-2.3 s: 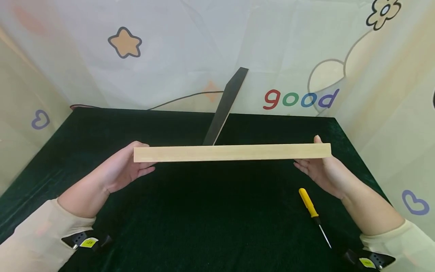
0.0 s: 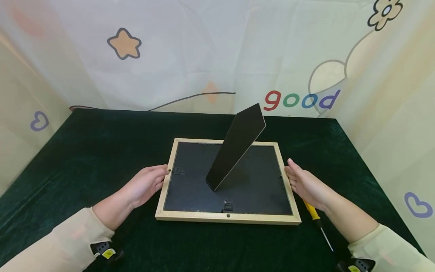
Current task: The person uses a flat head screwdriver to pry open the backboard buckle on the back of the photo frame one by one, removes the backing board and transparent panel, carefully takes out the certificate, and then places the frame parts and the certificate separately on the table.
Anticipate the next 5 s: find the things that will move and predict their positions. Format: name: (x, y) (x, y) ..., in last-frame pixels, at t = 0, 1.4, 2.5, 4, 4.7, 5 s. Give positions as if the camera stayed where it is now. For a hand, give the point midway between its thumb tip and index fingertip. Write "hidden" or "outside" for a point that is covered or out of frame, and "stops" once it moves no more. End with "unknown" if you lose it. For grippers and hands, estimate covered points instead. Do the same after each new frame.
left hand: (175, 166) (176, 180) (176, 192) (176, 192) unknown

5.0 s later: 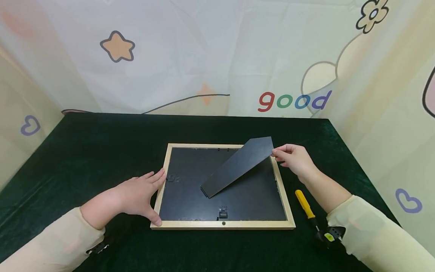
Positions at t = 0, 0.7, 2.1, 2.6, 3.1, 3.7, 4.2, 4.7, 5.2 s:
yellow-handled flat head screwdriver: (310, 215) (310, 215) (310, 215) (310, 215) (310, 214) (305, 186) (269, 157) (231, 165) (209, 171)
right hand: (272, 150) (271, 156) (272, 162) (292, 179) (296, 189) (299, 167) (278, 153) (237, 161) (215, 168)

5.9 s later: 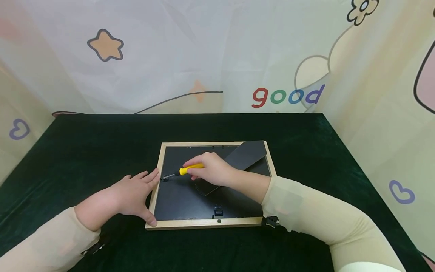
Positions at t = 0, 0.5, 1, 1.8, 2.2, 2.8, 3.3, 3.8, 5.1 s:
yellow-handled flat head screwdriver: (184, 171) (181, 171) (170, 169) (168, 162) (153, 167) (175, 166) (175, 168) (163, 168) (204, 163)
right hand: (191, 168) (187, 170) (174, 169) (169, 161) (156, 165) (179, 163) (181, 166) (167, 163) (210, 157)

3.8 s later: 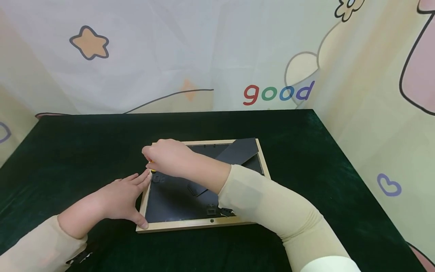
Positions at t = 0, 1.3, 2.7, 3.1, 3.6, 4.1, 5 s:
yellow-handled flat head screwdriver: (153, 169) (195, 163) (207, 186) (207, 186) (208, 186) (205, 187) (211, 193)
right hand: (157, 164) (201, 156) (207, 171) (207, 172) (207, 170) (204, 173) (212, 185)

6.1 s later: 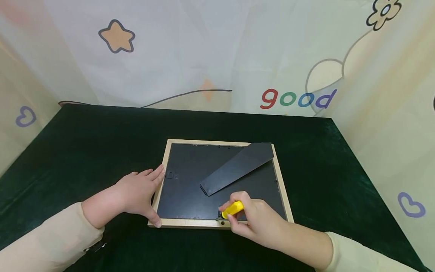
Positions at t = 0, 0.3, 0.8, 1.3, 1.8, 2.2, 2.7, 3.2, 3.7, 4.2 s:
yellow-handled flat head screwdriver: (230, 212) (231, 210) (229, 201) (249, 161) (244, 160) (243, 158) (240, 160) (238, 161) (236, 165) (236, 167)
right hand: (231, 207) (231, 203) (229, 193) (247, 163) (243, 162) (240, 160) (237, 161) (237, 163) stops

